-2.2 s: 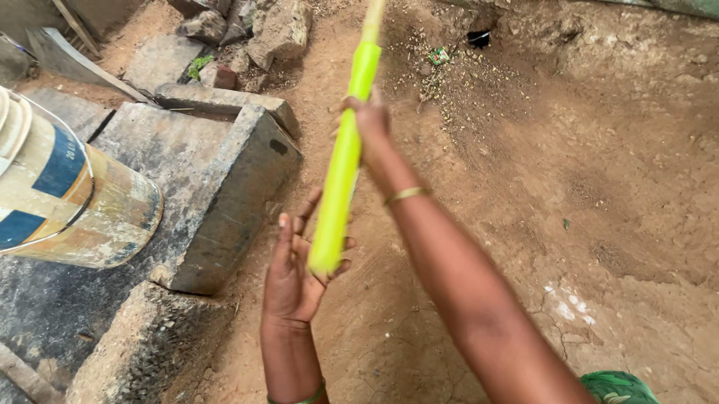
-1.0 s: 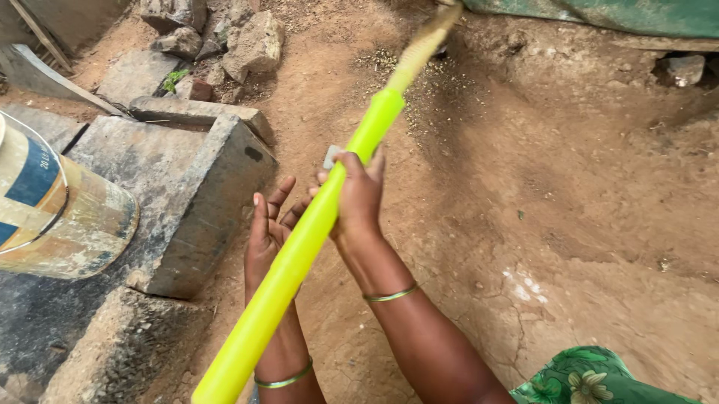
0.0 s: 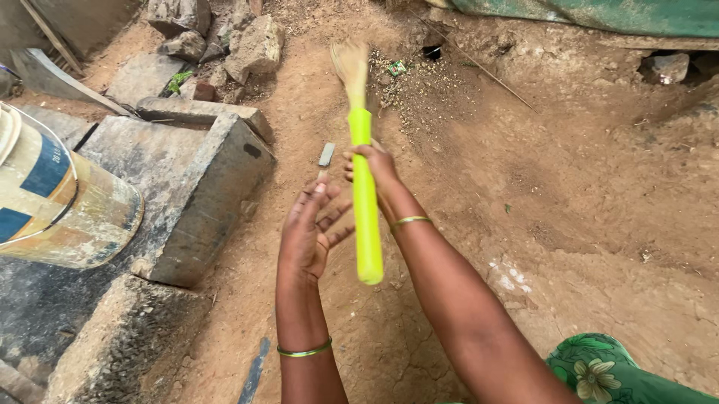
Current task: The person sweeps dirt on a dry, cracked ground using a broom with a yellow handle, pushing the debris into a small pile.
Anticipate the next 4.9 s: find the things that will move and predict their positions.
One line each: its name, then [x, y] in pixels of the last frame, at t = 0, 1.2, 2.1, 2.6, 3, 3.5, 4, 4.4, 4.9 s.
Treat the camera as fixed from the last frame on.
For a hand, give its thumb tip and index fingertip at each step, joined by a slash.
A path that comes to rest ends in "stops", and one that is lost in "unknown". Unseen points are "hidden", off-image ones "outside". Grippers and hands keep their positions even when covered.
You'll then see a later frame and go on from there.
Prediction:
broom with yellow handle: [362, 163] [404, 233] [487, 229] [508, 237] [521, 231] [526, 219] [531, 216] [492, 219] [474, 214]
left hand: [322, 188]/[328, 178] [403, 202]/[406, 203] [481, 185]/[466, 168] [501, 201]/[486, 197] [513, 191]/[495, 185] [523, 176]/[515, 172] [532, 172]/[505, 160] [491, 179]/[462, 156] [471, 180]/[450, 159]
right hand: [355, 147]/[355, 134] [398, 223]/[406, 197] [483, 214]/[476, 181] [503, 224]/[490, 214] [518, 217]/[504, 202] [521, 209]/[513, 187] [532, 207]/[525, 176] [494, 217]/[494, 182] [481, 236]/[472, 200]

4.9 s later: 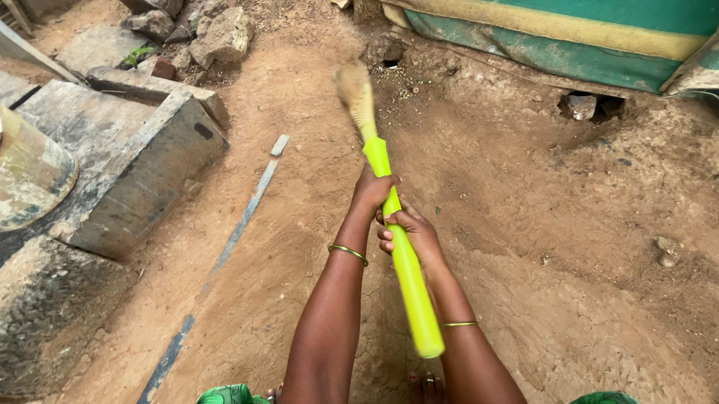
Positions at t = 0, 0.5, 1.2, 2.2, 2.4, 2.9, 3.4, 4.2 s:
broom with yellow handle: [392, 206] [388, 200] [395, 199] [422, 190] [431, 182] [425, 211] [445, 154] [432, 184]
left hand: [396, 180]/[381, 161] [402, 170]/[394, 156] [401, 182]/[396, 181] [433, 175]/[410, 149] [442, 166]/[421, 138] [433, 179]/[423, 180] [438, 160]/[439, 134] [428, 160]/[437, 144]
right hand: [389, 219]/[390, 192] [378, 217]/[388, 184] [393, 202]/[390, 197] [422, 205]/[426, 175] [430, 201]/[430, 178] [428, 199]/[412, 215] [455, 145]/[441, 151] [436, 182]/[417, 190]

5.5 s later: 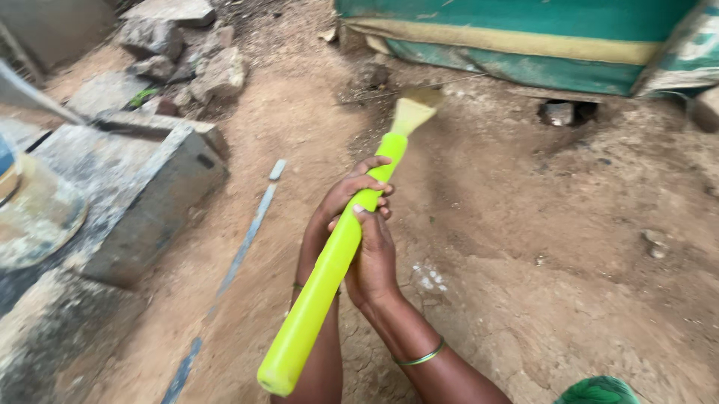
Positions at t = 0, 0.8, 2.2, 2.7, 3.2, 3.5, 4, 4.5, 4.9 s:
broom with yellow handle: [355, 219] [340, 179] [241, 130] [232, 105] [207, 136] [207, 130] [218, 151] [233, 153] [228, 164]
left hand: [381, 186]/[387, 162] [352, 167]/[348, 153] [338, 141]/[322, 127] [297, 111]/[282, 102] [273, 114]/[253, 106] [268, 112]/[246, 102] [281, 127]/[263, 123] [281, 123]/[264, 122] [283, 131]/[266, 128]
right hand: [362, 209]/[348, 207] [377, 215]/[367, 200] [459, 199]/[453, 187] [433, 188]/[430, 180] [363, 169]/[358, 159] [347, 173]/[345, 163] [329, 175]/[326, 167] [334, 173]/[331, 164] [344, 176]/[341, 167]

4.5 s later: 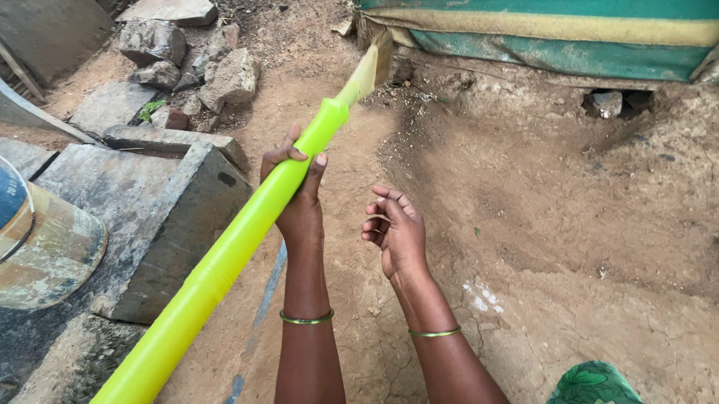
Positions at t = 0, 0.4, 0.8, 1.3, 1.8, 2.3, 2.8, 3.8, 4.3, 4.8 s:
broom with yellow handle: [270, 200] [264, 214] [278, 212] [305, 183] [251, 178] [303, 194] [238, 151] [235, 200] [252, 220] [300, 200]
left hand: [323, 155]/[303, 157] [325, 164]/[306, 164] [353, 156]/[336, 154] [349, 147]/[336, 145] [310, 143]/[294, 139] [350, 155]/[338, 155] [236, 149]/[203, 143] [19, 236]/[40, 214] [156, 237]/[165, 246] [291, 208]/[281, 225]
right hand: [383, 202]/[376, 190] [393, 203]/[387, 191] [395, 208]/[389, 197] [409, 206]/[403, 195] [402, 205]/[396, 193] [405, 201]/[399, 189] [376, 200]/[396, 165] [288, 217]/[343, 170] [288, 202]/[348, 162] [318, 158]/[369, 139]

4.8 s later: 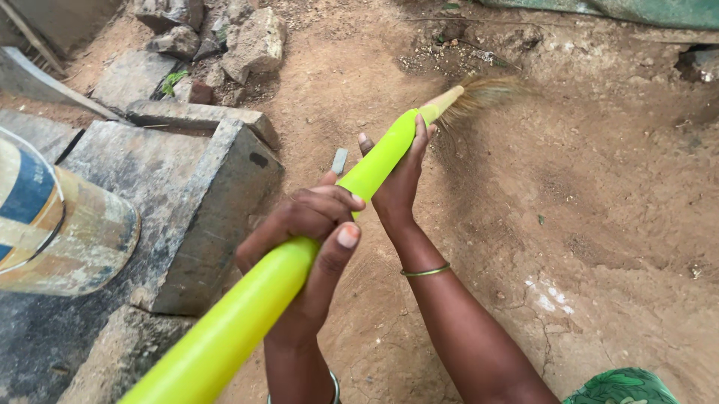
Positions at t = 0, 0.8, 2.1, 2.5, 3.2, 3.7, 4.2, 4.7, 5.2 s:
broom with yellow handle: [348, 196] [361, 165] [371, 191] [387, 195] [367, 204] [409, 200] [405, 215] [382, 230] [358, 230]
left hand: [352, 222]/[340, 243] [377, 188]/[361, 195] [415, 261]/[388, 285] [421, 232]/[409, 239] [363, 403]/[333, 396] [443, 223]/[433, 227] [436, 302]/[414, 293] [368, 259]/[360, 255] [345, 248]/[338, 251]
right hand: [361, 140]/[421, 114] [355, 122]/[402, 92] [372, 106]/[435, 60] [411, 128]/[461, 98] [379, 106]/[437, 41] [450, 131]/[506, 103] [432, 119]/[470, 85] [469, 166]/[480, 152] [416, 164]/[435, 146]

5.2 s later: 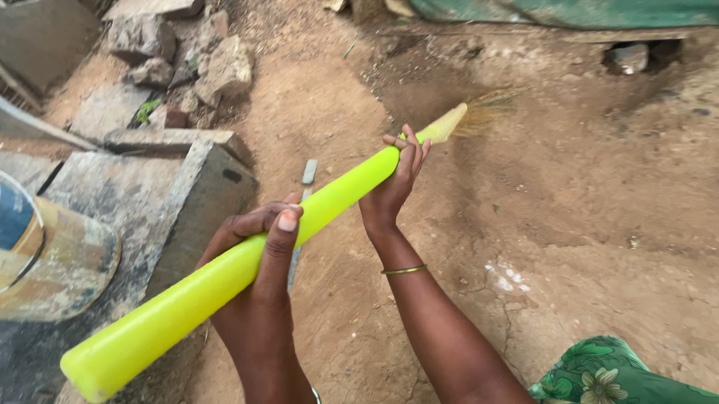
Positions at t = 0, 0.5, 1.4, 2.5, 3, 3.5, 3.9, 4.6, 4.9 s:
broom with yellow handle: [315, 213] [320, 183] [300, 194] [429, 179] [372, 162] [246, 216] [230, 231] [282, 218] [292, 192]
left hand: [289, 216]/[285, 221] [319, 212]/[306, 204] [303, 277]/[272, 280] [488, 302]/[468, 264] [395, 307]/[371, 283] [42, 259]/[70, 261] [92, 219]/[89, 241] [305, 189]/[290, 192] [314, 189]/[293, 192]
right hand: [372, 157]/[386, 139] [345, 126]/[344, 113] [325, 105]/[329, 84] [421, 110]/[405, 117] [390, 79]/[381, 78] [270, 194]/[224, 184] [287, 232]/[283, 181] [327, 136]/[323, 121] [331, 116]/[328, 101]

